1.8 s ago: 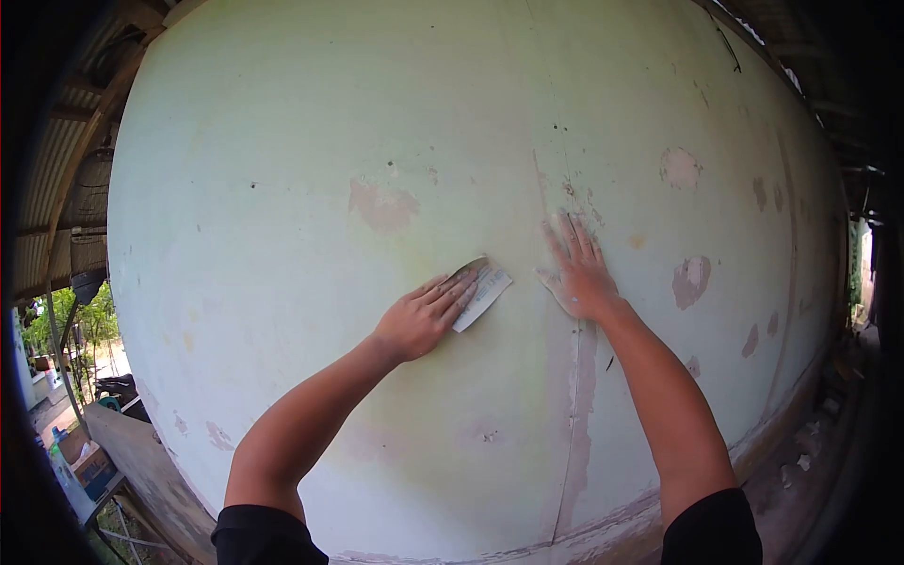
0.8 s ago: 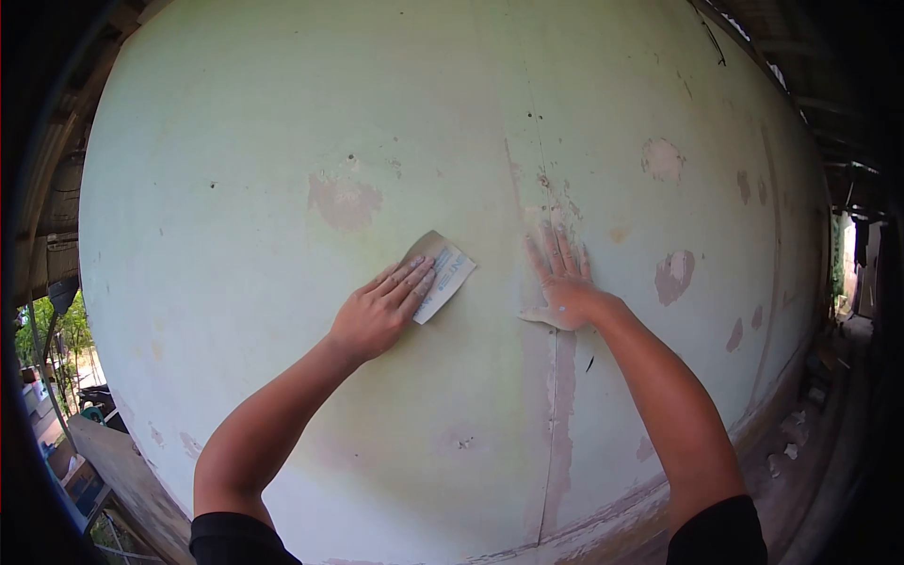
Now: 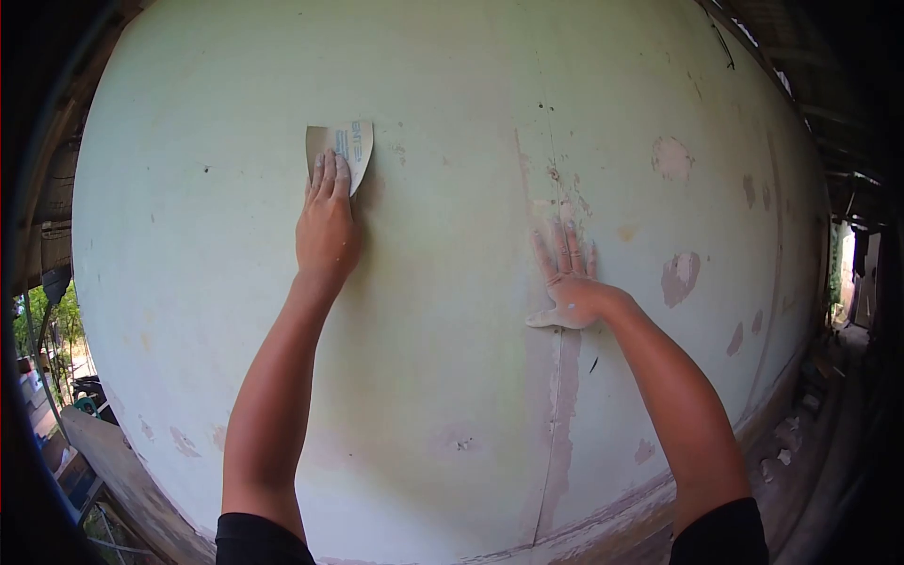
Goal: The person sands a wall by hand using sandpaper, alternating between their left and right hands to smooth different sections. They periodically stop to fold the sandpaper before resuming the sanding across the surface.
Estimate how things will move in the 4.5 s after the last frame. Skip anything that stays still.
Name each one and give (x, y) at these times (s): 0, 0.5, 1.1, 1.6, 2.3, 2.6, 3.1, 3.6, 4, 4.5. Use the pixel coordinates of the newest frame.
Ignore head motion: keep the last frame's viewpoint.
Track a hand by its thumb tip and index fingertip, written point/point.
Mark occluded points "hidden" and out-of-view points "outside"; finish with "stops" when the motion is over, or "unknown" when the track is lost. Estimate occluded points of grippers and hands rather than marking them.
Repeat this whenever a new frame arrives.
sheet of sandpaper: (340, 155) (389, 171) (477, 280) (470, 293) (256, 255) (359, 309) (354, 331) (339, 345) (284, 333) (258, 353)
left hand: (345, 207)/(355, 164) (382, 224)/(399, 182) (436, 293)/(464, 267) (422, 306)/(452, 280) (270, 305)/(265, 263) (321, 349)/(335, 312) (332, 370)/(343, 335) (266, 382)/(272, 350) (217, 372)/(213, 337) (207, 374)/(198, 336)

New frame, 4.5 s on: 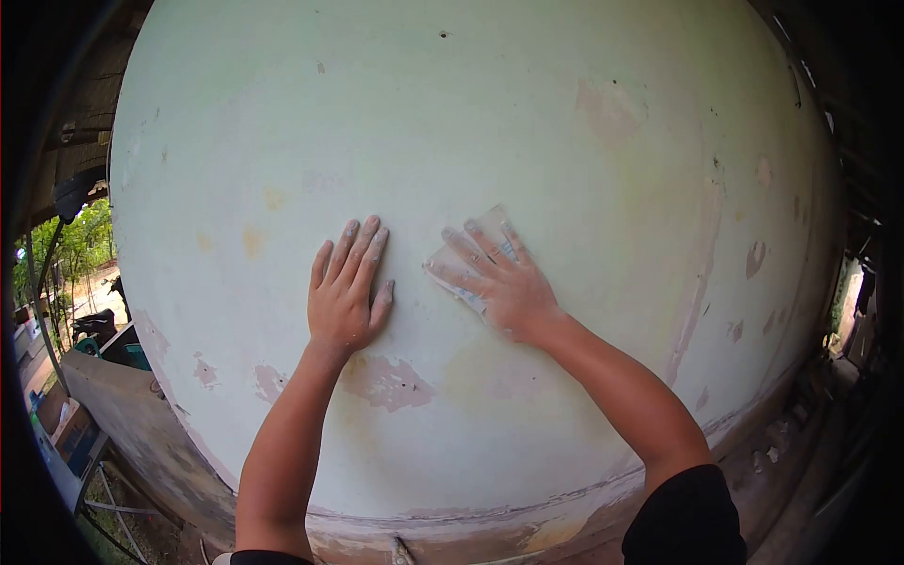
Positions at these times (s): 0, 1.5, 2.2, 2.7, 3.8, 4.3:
sheet of sandpaper: (476, 257) (440, 254) (471, 287) (477, 311) (423, 288) (490, 177)
left hand: (378, 283)/(382, 229) (351, 328)/(332, 273) (349, 329)/(330, 279) (348, 329)/(323, 273) (338, 362)/(322, 268) (341, 316)/(298, 213)
right hand: (472, 276)/(441, 252) (458, 274)/(423, 235) (488, 305)/(443, 285) (497, 318)/(448, 308) (448, 294)/(406, 268) (482, 190)/(468, 145)

